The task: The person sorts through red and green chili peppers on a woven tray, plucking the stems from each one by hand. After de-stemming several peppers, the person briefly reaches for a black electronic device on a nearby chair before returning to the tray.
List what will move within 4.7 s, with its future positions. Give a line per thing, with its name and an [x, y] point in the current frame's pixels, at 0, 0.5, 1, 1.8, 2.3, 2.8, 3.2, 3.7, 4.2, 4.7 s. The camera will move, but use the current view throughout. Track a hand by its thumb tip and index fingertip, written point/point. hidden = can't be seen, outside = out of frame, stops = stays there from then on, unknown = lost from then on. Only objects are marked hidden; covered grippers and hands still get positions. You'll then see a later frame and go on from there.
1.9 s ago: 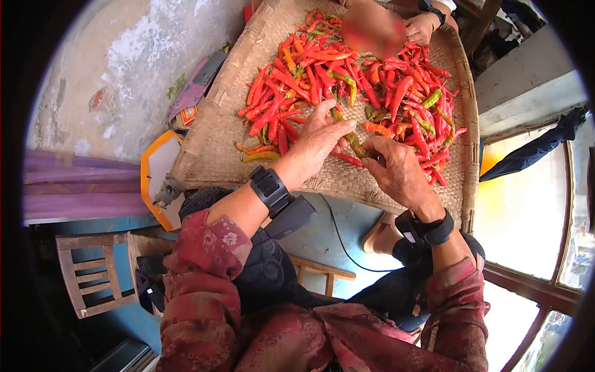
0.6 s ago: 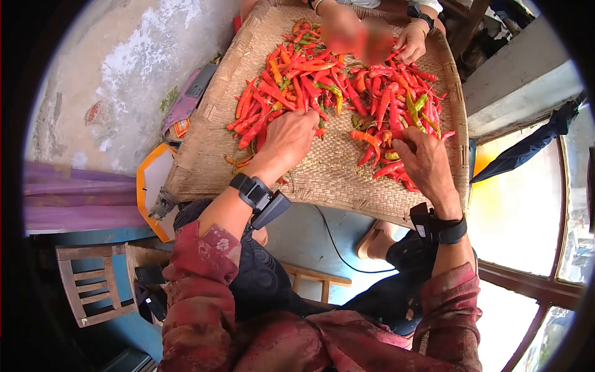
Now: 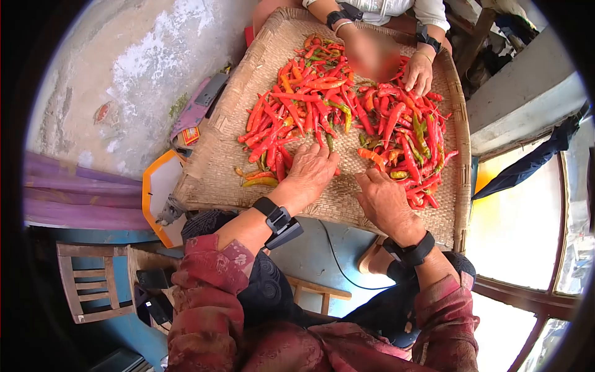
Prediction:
red chili pepper: [336, 172] [355, 155] hidden hidden hidden hidden hidden hidden hidden hidden
red chili pepper: hidden hidden [296, 131] [351, 160] [416, 128] hidden hidden hidden hidden hidden
red chili pepper: hidden hidden hidden hidden hidden [359, 155] [374, 156] [419, 132] hidden hidden
left hand: [323, 169]/[328, 163] [331, 136]/[327, 131] [305, 141]/[296, 126] [349, 157]/[352, 147] [325, 139]/[323, 126] [352, 164]/[354, 156] [352, 155]/[347, 155] [351, 178]/[362, 169] [337, 143]/[336, 138] [336, 167]/[341, 156]
right hand: [360, 195]/[363, 183] [376, 174]/[384, 172] [399, 161]/[405, 154] [342, 187]/[346, 183] [407, 145]/[400, 154] [373, 174]/[372, 153] [397, 164]/[402, 159] [380, 177]/[393, 174] [405, 163]/[418, 170] [377, 181]/[381, 162]

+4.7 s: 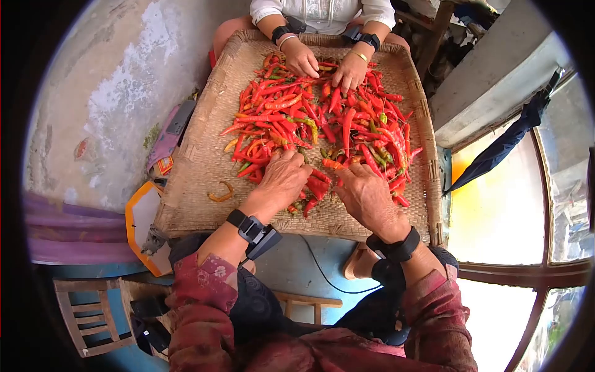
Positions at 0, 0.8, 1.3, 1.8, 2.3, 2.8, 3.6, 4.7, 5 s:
red chili pepper: [321, 175] [401, 137] hidden hidden hidden hidden hidden hidden hidden
red chili pepper: hidden [322, 177] [302, 184] [362, 134] [360, 131] hidden hidden hidden hidden
red chili pepper: hidden hidden hidden [312, 186] [350, 162] [388, 138] hidden hidden hidden
red chili pepper: hidden hidden hidden hidden hidden hidden hidden [321, 188] [320, 162]
left hand: [302, 181]/[305, 170] [313, 175]/[315, 167] [284, 180]/[289, 173] [308, 173]/[301, 168] [318, 187]/[319, 180] [317, 185]/[312, 179] [312, 206]/[308, 195] [306, 187]/[310, 180] [295, 169]/[294, 164]
right hand: [341, 189]/[342, 171] [400, 148]/[408, 141] [335, 187]/[334, 166] [387, 141]/[391, 141] [332, 185]/[335, 170] [401, 138]/[409, 131] [327, 208]/[327, 199] [322, 193]/[329, 185] [353, 168]/[355, 161]

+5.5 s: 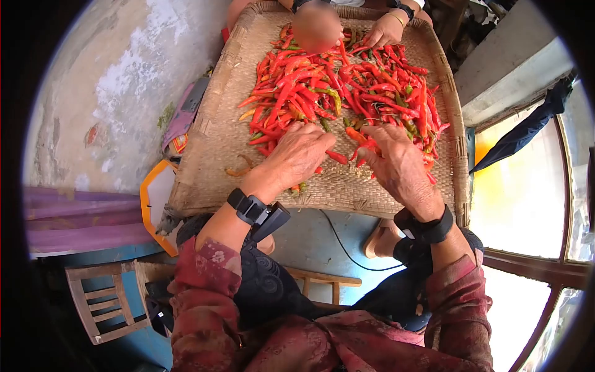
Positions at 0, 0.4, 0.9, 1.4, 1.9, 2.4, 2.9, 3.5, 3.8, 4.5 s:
red chili pepper: [337, 157] [344, 153] [434, 112] [444, 120] stops
red chili pepper: hidden hidden hidden [333, 139] [419, 93] hidden hidden hidden hidden hidden
yellow-green chili pepper: hidden hidden hidden hidden [306, 155] [343, 166] [414, 82] [422, 102] stops
red chili pepper: hidden [315, 168] [315, 168] [315, 168] [315, 168] [314, 167] [314, 165] [342, 163] [426, 100] hidden
green chili pepper: hidden hidden [304, 184] [304, 184] [304, 184] [304, 184] [304, 184] [304, 184] [301, 179] [336, 167]
left hand: [322, 153]/[325, 148] [327, 156]/[327, 149] [300, 154]/[307, 151] [341, 141]/[340, 140] [303, 161]/[304, 147] [334, 164]/[333, 152] [301, 160]/[305, 153] [334, 166]/[333, 158] [289, 174]/[301, 167] [328, 166]/[331, 157]
right hand: [364, 151]/[370, 130] [365, 156]/[370, 154] [433, 106]/[437, 95] [345, 159]/[346, 155] [418, 102]/[406, 111] [351, 170]/[348, 156] [432, 107]/[439, 97] [354, 170]/[359, 164] [426, 113]/[432, 103] [345, 175]/[350, 164]

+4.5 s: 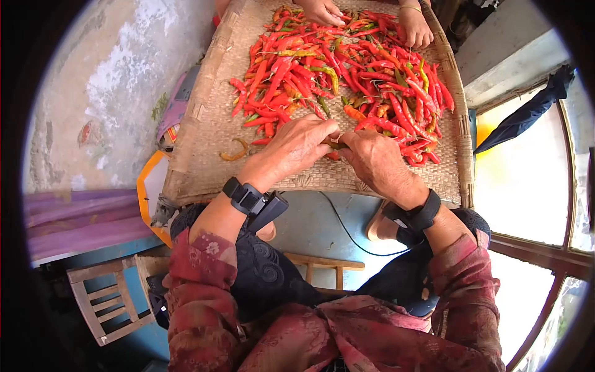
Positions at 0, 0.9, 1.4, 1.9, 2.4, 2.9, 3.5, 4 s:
green chili pepper: [335, 145] [412, 70] hidden hidden hidden hidden hidden hidden
orange-red chili pepper: hidden [349, 146] [411, 58] [406, 69] hidden hidden hidden hidden
red chili pepper: hidden hidden [318, 154] [324, 123] [407, 66] hidden hidden hidden
red chili pepper: hidden [267, 143] [267, 143] [267, 143] [285, 146] [330, 146] [416, 99] hidden
yellow chili pepper: hidden [262, 157] [262, 157] [262, 157] [262, 157] [282, 153] [304, 149] [346, 116]
left hand: [327, 145]/[329, 135] [339, 148]/[336, 141] [303, 147]/[309, 140] [335, 129]/[332, 115] [274, 144]/[280, 133] [322, 147]/[319, 138] [296, 154]/[299, 146] [272, 138]/[266, 134]
right hand: [345, 154]/[349, 143] [347, 152]/[352, 143] [429, 70]/[423, 72] [336, 149]/[338, 139] [414, 80]/[420, 70] [335, 157]/[336, 144] [400, 93]/[406, 73] [367, 126]/[375, 123]

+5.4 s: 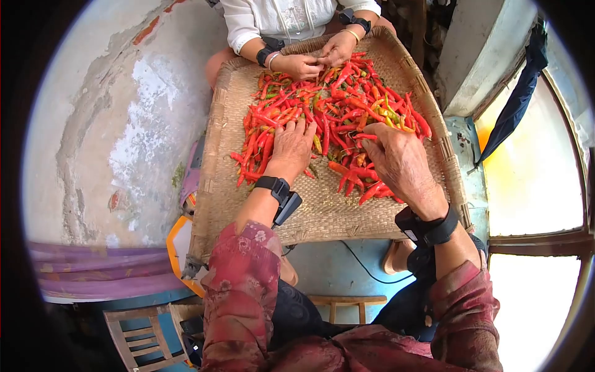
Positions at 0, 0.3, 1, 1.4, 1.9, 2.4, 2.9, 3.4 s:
stubby green chili pepper: [317, 143] [299, 172] [312, 188] [316, 192] [367, 127] [328, 154] hidden hidden
red chili pepper: hidden hidden hidden hidden [309, 185] [313, 197] [319, 193] [366, 126]
curved green chili pepper: hidden hidden [312, 209] [312, 209] [312, 209] [312, 209] [312, 209] [331, 203]
left hand: [305, 145]/[309, 127] [285, 175]/[289, 170] [300, 183]/[303, 177] [306, 185]/[306, 176] [305, 197]/[304, 192] [325, 210]/[319, 189] [312, 193]/[310, 191] [329, 184]/[329, 169]
right hand: [368, 143]/[370, 133] [359, 159]/[361, 150] [317, 202]/[312, 185] [315, 206]/[324, 201] [379, 124]/[384, 104] [319, 201]/[321, 204] [343, 199]/[345, 191] [350, 173]/[354, 160]

